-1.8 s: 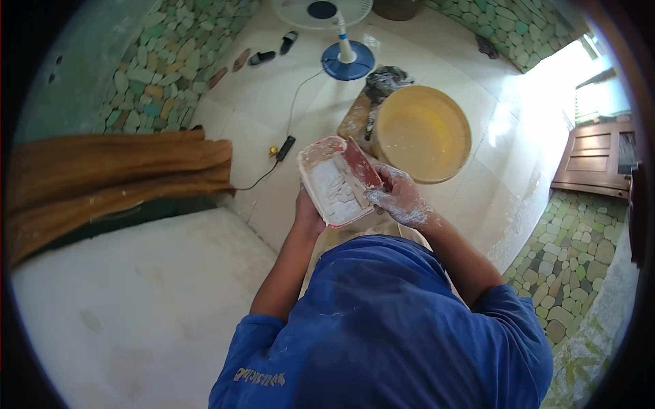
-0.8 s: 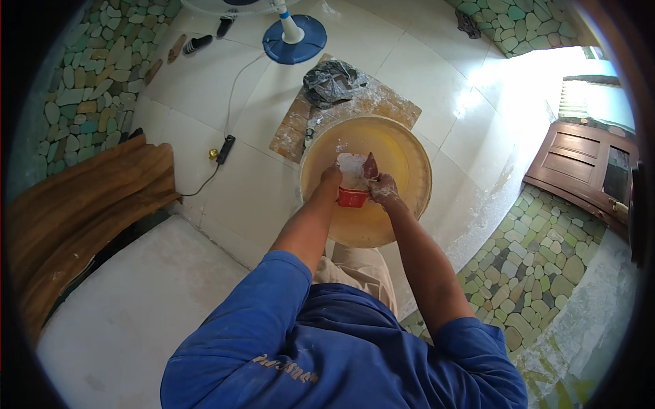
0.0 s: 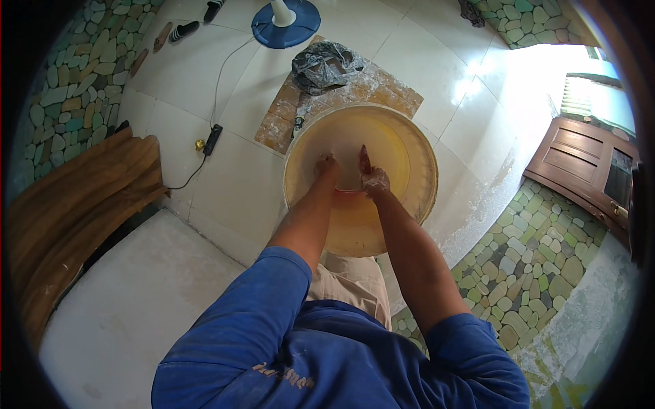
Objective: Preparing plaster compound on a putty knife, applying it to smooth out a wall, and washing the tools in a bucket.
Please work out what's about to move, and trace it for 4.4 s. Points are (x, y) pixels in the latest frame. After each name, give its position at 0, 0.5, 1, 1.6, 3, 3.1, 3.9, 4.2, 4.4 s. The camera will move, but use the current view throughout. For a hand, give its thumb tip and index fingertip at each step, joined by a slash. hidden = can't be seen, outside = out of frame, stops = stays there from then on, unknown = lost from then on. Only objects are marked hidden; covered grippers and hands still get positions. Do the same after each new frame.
red plastic plaster tub: (349, 176) hidden hidden (352, 177) (447, 245) (449, 247) (477, 272) (502, 283) (520, 282)
red-handled putty knife: (364, 162) (362, 165) (367, 163) (394, 177) (499, 278) (499, 279) (469, 346) (474, 345) (477, 349)
left hand: (334, 158)/(328, 154) (340, 158)/(335, 159) (336, 169)/(331, 165) (349, 181)/(338, 169) (416, 259)/(419, 241) (417, 261)/(421, 242) (433, 298)/(436, 283) (450, 311)/(453, 308) (459, 314)/(461, 319)
right hand: (360, 176)/(367, 174) (361, 175)/(366, 173) (369, 171)/(371, 171) (405, 188)/(404, 186) (506, 287)/(504, 281) (504, 289)/(502, 283) (476, 354)/(482, 344) (479, 353)/(485, 342) (482, 356)/(487, 346)

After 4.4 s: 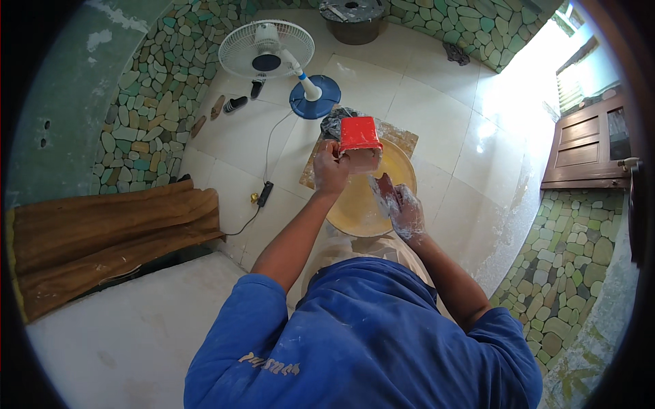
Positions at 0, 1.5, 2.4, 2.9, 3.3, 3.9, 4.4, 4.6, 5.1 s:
red plastic plaster tub: (359, 140) (336, 143) (323, 176) (323, 175) (318, 169) (295, 175) (298, 186) stops
red-handled putty knife: (383, 190) (371, 168) (360, 186) (350, 183) (343, 177) (313, 185) (303, 190) (298, 192) (291, 195)
left hand: (343, 155)/(339, 150) (335, 163)/(322, 165) (312, 184)/(305, 177) (311, 180)/(308, 173) (300, 167)/(302, 160) (264, 177)/(299, 159) (265, 193)/(298, 166) (261, 195)/(296, 167) (255, 197)/(289, 168)
right hand: (391, 197)/(394, 194) (375, 173)/(379, 171) (370, 186)/(372, 183) (359, 176)/(360, 173) (353, 170)/(354, 168) (326, 181)/(328, 175) (313, 200)/(312, 184) (310, 203)/(304, 187) (304, 206)/(295, 190)

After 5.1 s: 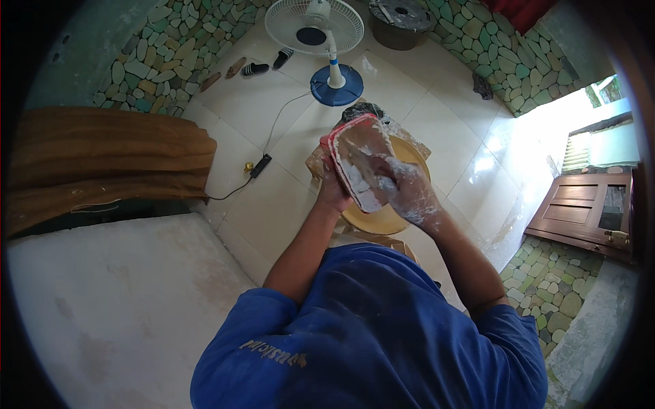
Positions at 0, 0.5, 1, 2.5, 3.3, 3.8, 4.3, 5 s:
red plastic plaster tub: (361, 160) (353, 161) (345, 164) (352, 166) (340, 173) (342, 173) hidden hidden
red-handled putty knife: (372, 166) (358, 172) (355, 168) (357, 178) (346, 187) (346, 189) (340, 184) (332, 196)
left hand: (320, 156)/(357, 139) (314, 160)/(353, 141) (301, 165)/(344, 144) (305, 166)/(348, 144) (292, 170)/(335, 145) (293, 169)/(334, 144) unknown
right hand: (384, 180)/(377, 161) (367, 187)/(362, 165) (370, 188)/(360, 164) (364, 200)/(354, 178) (360, 208)/(355, 179) (364, 203)/(351, 182) (357, 201)/(346, 178) (343, 212)/(336, 191)

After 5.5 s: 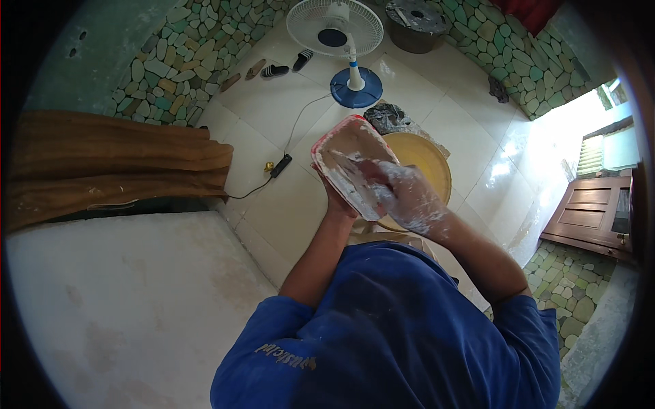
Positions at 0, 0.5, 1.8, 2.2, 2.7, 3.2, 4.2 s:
red plastic plaster tub: hidden (369, 170) (362, 169) (371, 167) (378, 159) (376, 159) (371, 161)
red-handled putty knife: (366, 172) (372, 182) (387, 177) (375, 183) (385, 178) (387, 173) (392, 172)
right hand: (380, 188)/(370, 172) (383, 194)/(373, 177) (405, 193)/(395, 173) (392, 198)/(379, 173) (399, 191)/(390, 168) (407, 192)/(397, 164) (408, 194)/(400, 161)

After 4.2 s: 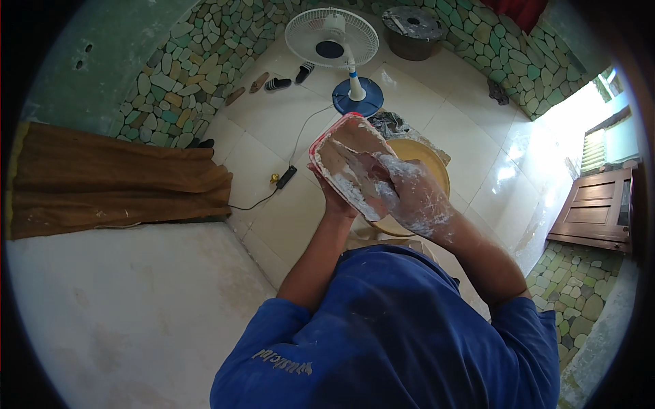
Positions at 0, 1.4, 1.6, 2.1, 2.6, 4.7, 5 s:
red plastic plaster tub: (353, 164) (346, 164) (340, 164) (336, 168) (352, 167) (307, 213) (275, 270)
red-handled putty knife: (365, 170) (363, 173) (361, 173) (356, 179) (360, 184) (336, 201) (296, 247)
left hand: (310, 164)/(343, 141) (300, 165)/(336, 141) (305, 164)/(335, 141) (305, 171)/(336, 151) (312, 167)/(343, 147) (261, 218)/(296, 182) (236, 278)/(258, 242)
right hand: (381, 189)/(372, 160) (380, 190)/(370, 170) (381, 192)/(373, 175) (376, 200)/(367, 175) (370, 199)/(361, 178) (339, 212)/(337, 207) (307, 255)/(304, 240)

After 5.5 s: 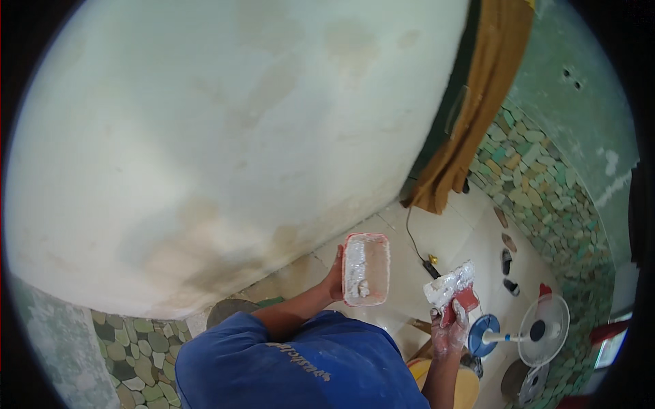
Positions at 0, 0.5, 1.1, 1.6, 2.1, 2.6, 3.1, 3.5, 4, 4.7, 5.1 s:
red plastic plaster tub: (365, 269) (251, 234) (243, 260) (215, 292) (243, 248) (357, 178) (386, 172) (364, 173) (354, 176) (357, 175) (352, 178)
red-handled putty knife: (453, 290) (336, 179) (316, 192) (283, 209) (343, 206) (402, 201) (402, 208) (373, 195) (371, 171) (374, 177) (366, 170)
left hand: (348, 241)/(379, 247) (236, 224)/(254, 216) (234, 259)/(248, 245) (209, 290)/(218, 277) (239, 241)/(255, 234) (355, 174)/(362, 177) (386, 171)/(387, 175) (364, 173)/(367, 179) (355, 175)/(358, 184) (358, 175)/(362, 183) (353, 177)/(357, 185)
right hand: (457, 302)/(458, 288) (341, 183)/(343, 176) (316, 192)/(317, 190) (282, 210)/(284, 208) (343, 205)/(346, 205) (402, 201)/(402, 201) (402, 210)/(401, 209) (372, 196)/(372, 196) (367, 175)/(370, 173) (374, 178)/(372, 179) (365, 174)/(366, 172)

